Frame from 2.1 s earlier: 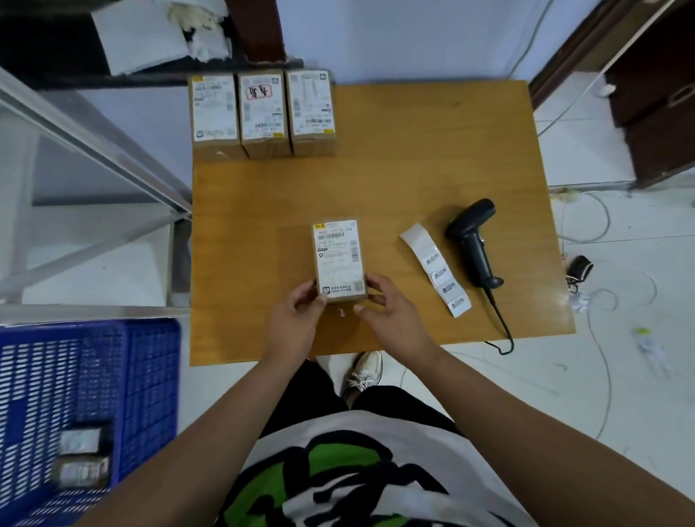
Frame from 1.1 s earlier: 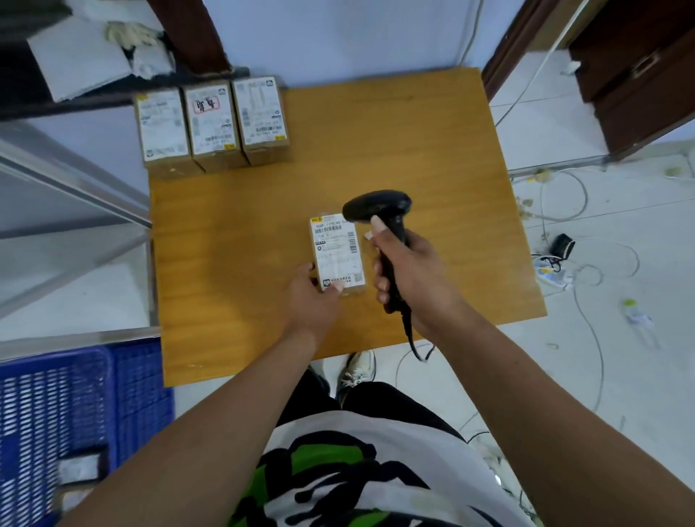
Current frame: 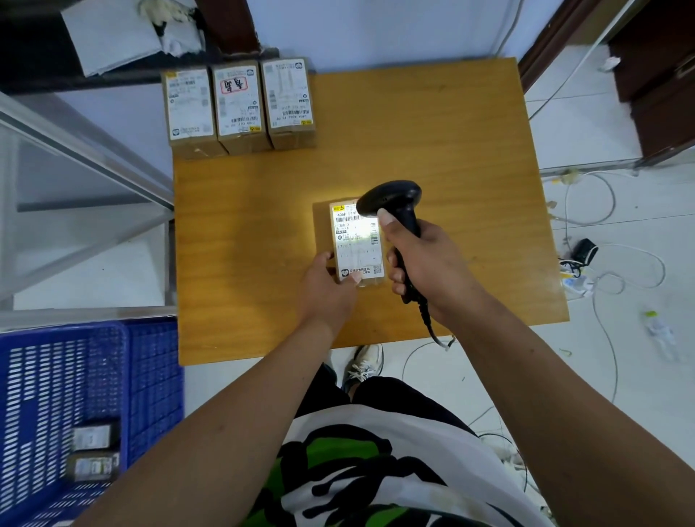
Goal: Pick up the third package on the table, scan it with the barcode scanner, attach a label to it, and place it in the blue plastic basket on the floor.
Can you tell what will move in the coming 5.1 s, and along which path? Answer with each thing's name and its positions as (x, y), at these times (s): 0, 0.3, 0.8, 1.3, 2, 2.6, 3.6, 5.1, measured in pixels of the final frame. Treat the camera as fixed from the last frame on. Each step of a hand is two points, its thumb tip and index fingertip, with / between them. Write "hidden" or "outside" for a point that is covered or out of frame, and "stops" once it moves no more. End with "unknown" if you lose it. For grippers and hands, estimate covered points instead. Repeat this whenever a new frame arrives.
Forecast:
small cardboard box with white shipping label: (357, 241) (357, 242) (352, 238) (348, 225) (348, 225) (348, 225) (348, 225) (341, 227)
black handheld barcode scanner: (401, 223) (392, 223) (414, 196) (454, 213) (457, 219) stops
white strip of printed labels: (421, 260) (421, 260) (421, 260) (421, 260) (422, 298) (438, 287) (361, 264) (421, 228)
small white sticker with black characters: (417, 249) (417, 249) (417, 249) (417, 249) (428, 257) (440, 266) (343, 232) (345, 232)
left hand: (357, 269)/(330, 249) (356, 268)/(330, 250) (348, 267)/(336, 252) (406, 256)/(401, 224) (414, 264)/(417, 263) (428, 280)/(432, 249) (339, 236)/(343, 210) (336, 224)/(310, 228)
right hand: (383, 210)/(384, 236) (376, 210)/(375, 237) (398, 205)/(410, 209) (444, 241)/(466, 214) (435, 296)/(435, 274) (434, 267)/(425, 272) (363, 236)/(346, 228) (354, 228)/(354, 234)

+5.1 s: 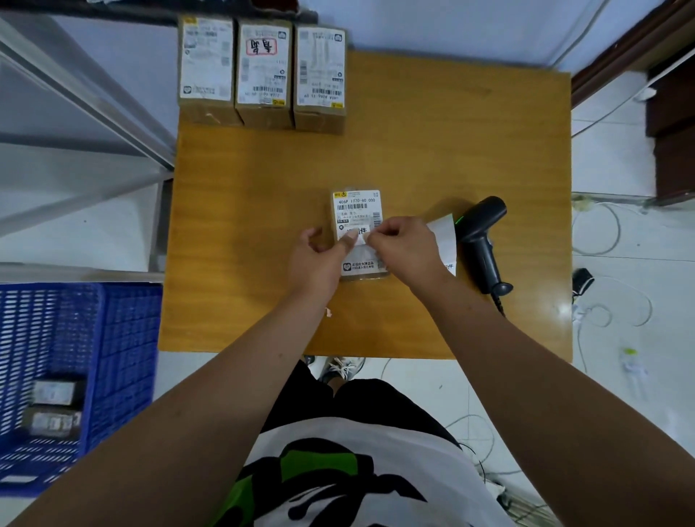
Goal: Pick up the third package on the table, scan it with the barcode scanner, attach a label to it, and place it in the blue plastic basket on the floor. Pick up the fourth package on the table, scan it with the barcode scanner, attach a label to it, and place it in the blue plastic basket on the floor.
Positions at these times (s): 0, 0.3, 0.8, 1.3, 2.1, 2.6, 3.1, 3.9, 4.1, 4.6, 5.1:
small cardboard box with white shipping label: (359, 233) (358, 230) (147, 272) outside outside outside (54, 369) stops
small white sticker with black characters: (359, 236) (358, 232) (159, 262) outside outside outside (56, 369) hidden hidden hidden hidden
left hand: (353, 227)/(322, 224) (351, 227)/(347, 227) (83, 284)/(79, 250) outside outside outside/(3, 400) (62, 373)/(70, 367) outside outside outside (314, 135)/(311, 78)
right hand: (372, 234)/(370, 240) (365, 225)/(386, 234) (167, 274)/(217, 232) outside outside (1, 385)/(6, 374) (75, 369)/(69, 361) outside outside (125, 322)/(108, 300) (332, 97)/(356, 89)

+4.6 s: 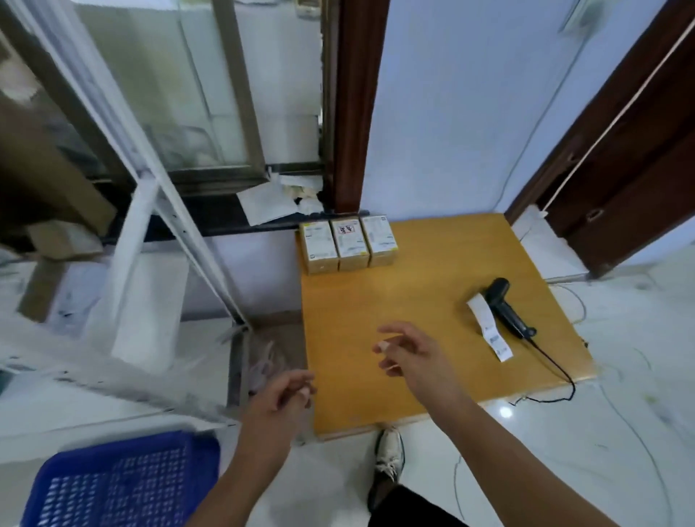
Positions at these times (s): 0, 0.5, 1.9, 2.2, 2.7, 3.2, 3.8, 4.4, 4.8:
small cardboard box with white shipping label: (379, 237) (380, 233) (407, 311) (448, 319) stops
black handheld barcode scanner: (504, 306) (504, 306) (504, 306) (498, 304) (500, 299) (472, 302) (465, 302) (476, 293) (501, 279)
left hand: (303, 390)/(318, 379) (393, 264)/(384, 238) (410, 318)/(389, 303) (449, 331)/(429, 313) (449, 331)/(430, 319) (449, 329)/(426, 321) (442, 331)/(420, 325) (444, 332)/(419, 331) (442, 332)/(417, 335)
right hand: (383, 347)/(376, 335) (394, 245)/(400, 240) (461, 316)/(464, 299) (501, 320)/(511, 306) (493, 293)/(492, 302) (463, 300)/(464, 307) (455, 298)/(460, 307) (466, 295)/(469, 304) (495, 292)/(501, 282)

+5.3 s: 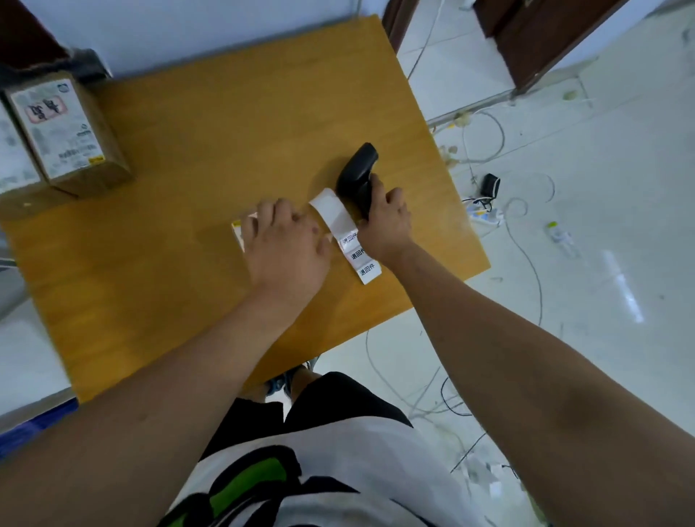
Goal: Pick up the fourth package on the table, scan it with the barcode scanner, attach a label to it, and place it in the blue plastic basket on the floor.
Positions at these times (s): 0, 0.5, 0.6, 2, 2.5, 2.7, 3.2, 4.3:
small cardboard box with white shipping label: (243, 234) (243, 234) (243, 234) (243, 234) (243, 234) (243, 234) (243, 234) (268, 254)
white strip of printed labels: (346, 236) (349, 200) (333, 186) (216, 302) (241, 340) (257, 323) (349, 249) (362, 243)
small white sticker with black characters: (349, 239) hidden hidden (208, 256) (220, 283) (247, 287) (255, 267) (272, 256)
left hand: (326, 234)/(309, 227) (339, 201)/(333, 203) (331, 192)/(318, 190) (208, 281)/(167, 236) (221, 303)/(220, 289) (247, 307)/(257, 297) (245, 275)/(241, 270) (262, 259)/(245, 263)
right hand: (367, 226)/(377, 178) (371, 222)/(385, 180) (371, 217)/(391, 180) (230, 285)/(210, 272) (231, 265)/(229, 281) (251, 267)/(247, 277) (343, 232)/(354, 214) (281, 245)/(288, 250)

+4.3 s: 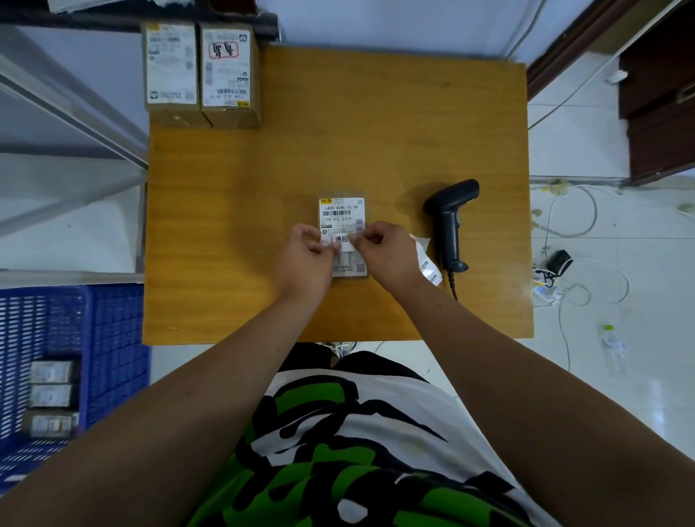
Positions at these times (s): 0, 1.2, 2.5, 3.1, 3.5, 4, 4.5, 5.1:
small cardboard box with white shipping label: (343, 237) outside outside (46, 347) stops
small white sticker with black characters: (342, 239) outside outside (38, 351) (43, 352) hidden hidden hidden
left hand: (335, 239)/(319, 235) outside outside (50, 356)/(52, 358) (60, 357)/(52, 362) outside outside outside
right hand: (355, 234)/(358, 240) outside outside (54, 348)/(52, 343) (55, 349)/(54, 343) outside outside unknown

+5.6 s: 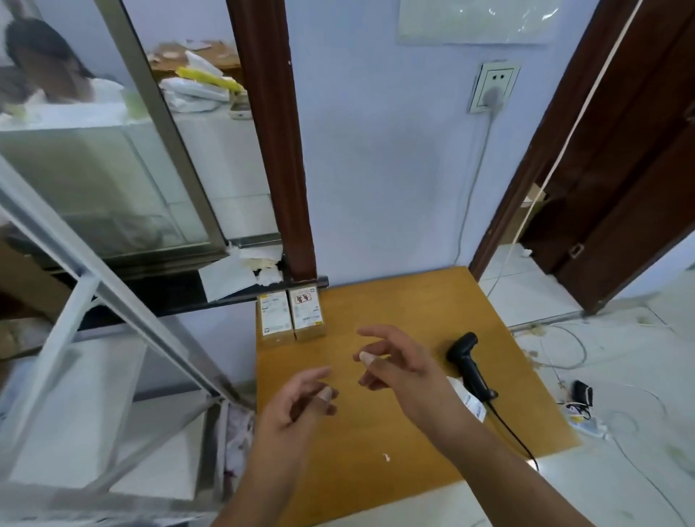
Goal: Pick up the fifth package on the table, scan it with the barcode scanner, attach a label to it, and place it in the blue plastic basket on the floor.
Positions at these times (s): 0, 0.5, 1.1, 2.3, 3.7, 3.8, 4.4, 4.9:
cardboard box with red-framed stamp on its label: (306, 310) (306, 310) (308, 312) (350, 349) (393, 399) (392, 399) (423, 402) (413, 401)
left hand: (326, 391)/(334, 370) (303, 348)/(300, 322) (315, 349)/(309, 322) (319, 352)/(310, 337) (393, 412)/(380, 401) (391, 412)/(377, 402) (423, 419)/(404, 411) (411, 414)/(401, 422)
right hand: (364, 355)/(356, 332) (329, 323)/(326, 309) (321, 324)/(329, 318) (370, 354)/(376, 343) (403, 398)/(401, 398) (401, 398)/(401, 398) (464, 376)/(474, 365) (452, 378)/(456, 389)

